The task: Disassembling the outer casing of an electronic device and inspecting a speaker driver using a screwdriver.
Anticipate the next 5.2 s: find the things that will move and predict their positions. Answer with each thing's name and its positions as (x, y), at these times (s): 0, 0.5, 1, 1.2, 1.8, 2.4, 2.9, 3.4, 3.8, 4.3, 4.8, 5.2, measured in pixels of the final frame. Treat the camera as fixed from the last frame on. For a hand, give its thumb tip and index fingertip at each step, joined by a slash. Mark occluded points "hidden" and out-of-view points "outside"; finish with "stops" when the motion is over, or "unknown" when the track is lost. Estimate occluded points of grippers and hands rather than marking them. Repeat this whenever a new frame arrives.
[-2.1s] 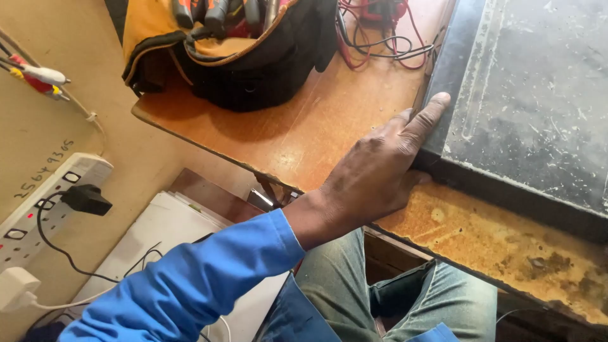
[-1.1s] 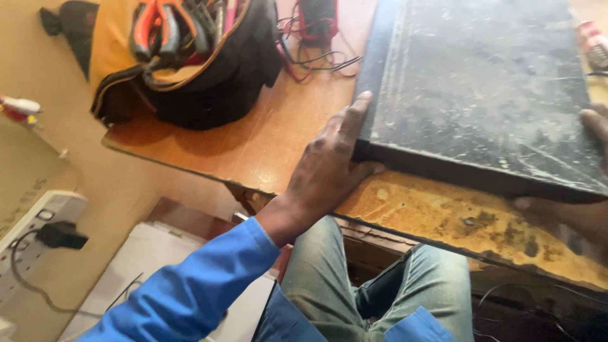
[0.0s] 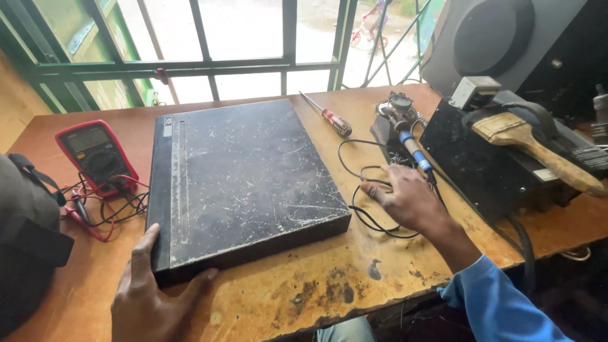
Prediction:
black power cord with plug: (375, 195) (367, 192) (365, 175) (361, 168) (359, 169) (355, 163) stops
round speaker driver: (397, 105) (397, 105) (397, 105) (397, 105) (397, 105) (397, 105) (388, 107) (400, 111) (392, 83) (380, 164) (384, 227) (392, 230)
left hand: (214, 273)/(154, 225) (214, 271)/(155, 226) (216, 268)/(155, 225) (216, 267)/(155, 225) (216, 263)/(154, 226) (213, 269)/(154, 227) (318, 252)/(291, 207) (308, 237)/(306, 209) (300, 232)/(307, 208) (278, 249)/(302, 207) (279, 240)/(300, 200) (299, 237)/(302, 201)
right hand: (364, 182)/(382, 168) (356, 199)/(353, 192) (332, 166)/(324, 173) (325, 153)/(323, 164) (375, 148)/(358, 143) (393, 139)/(396, 149) (390, 114)/(397, 114) (397, 111)/(394, 93) (387, 82)/(391, 61) (370, 159)/(374, 133) (383, 240)/(386, 207) (390, 243)/(390, 206)

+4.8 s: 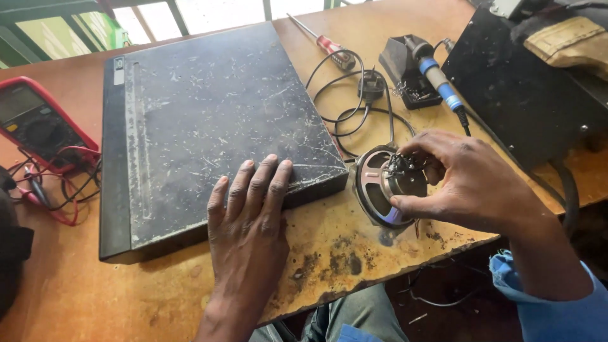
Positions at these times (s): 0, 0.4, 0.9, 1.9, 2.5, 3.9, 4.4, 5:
round speaker driver: (394, 185) (405, 186) (412, 186) (410, 190) (411, 190) (426, 188) (410, 208) (407, 202)
left hand: (267, 214)/(287, 165) (290, 209)/(291, 166) (407, 185)/(394, 164) (423, 187)/(399, 173) (423, 185)/(402, 172) (428, 191)/(405, 171) (390, 160)/(384, 159) (22, 269)/(30, 259)
right hand: (394, 206)/(398, 163) (402, 207)/(404, 161) (404, 206)/(410, 156) (435, 181)/(425, 169) (422, 177)/(420, 172) unknown

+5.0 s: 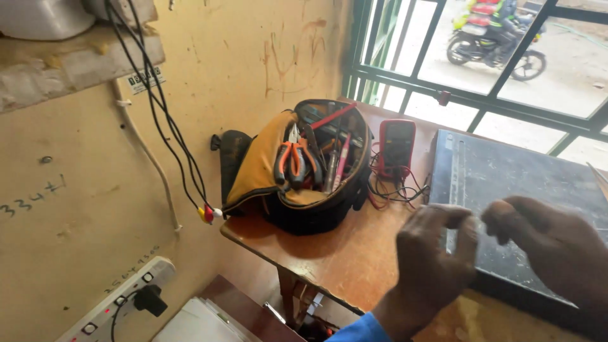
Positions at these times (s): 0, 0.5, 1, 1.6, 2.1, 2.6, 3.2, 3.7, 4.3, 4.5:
scratched black DVD player: (523, 199) (523, 199) (523, 199) (523, 199) (523, 199) (523, 199) (523, 199) (519, 215) (532, 216) (549, 206)
red and white handled screwdriver: (600, 181) (600, 181) (602, 177) outside (551, 263) (483, 285) (479, 296) (575, 288) outside outside
left hand: (468, 221)/(468, 218) (383, 187)/(383, 186) (583, 218)/(569, 224) (598, 234)/(594, 241) (493, 172)/(495, 175) (443, 180)/(448, 182) (460, 189)/(465, 190) (435, 234)/(402, 219) (480, 282)/(436, 206) (497, 247)/(457, 185)
right hand: (498, 205)/(490, 239) (386, 189)/(385, 193) outside outside outside/(583, 295) (535, 341)/(507, 324) (542, 341)/(510, 340) (606, 322)/(592, 321) outside outside

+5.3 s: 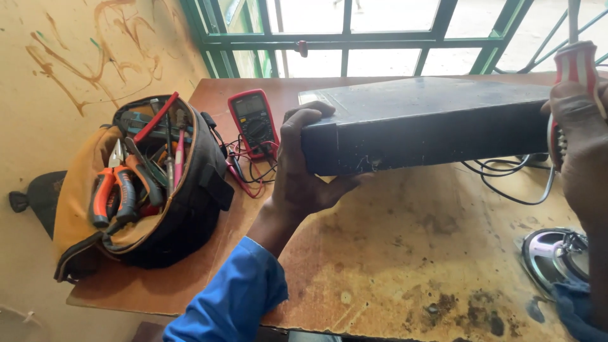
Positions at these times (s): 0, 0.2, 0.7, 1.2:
scratched black DVD player: (427, 114) (410, 114) (358, 124) (353, 118)
red and white handled screwdriver: (575, 59) (594, 68) outside (577, 147)
left hand: (367, 175)/(318, 115) (341, 176)/(292, 111) (301, 181)/(256, 112) (301, 169)/(253, 96)
right hand: (565, 83)/(548, 107) (588, 95)/(554, 95) (593, 166)/(566, 185) (490, 180)/(557, 158)

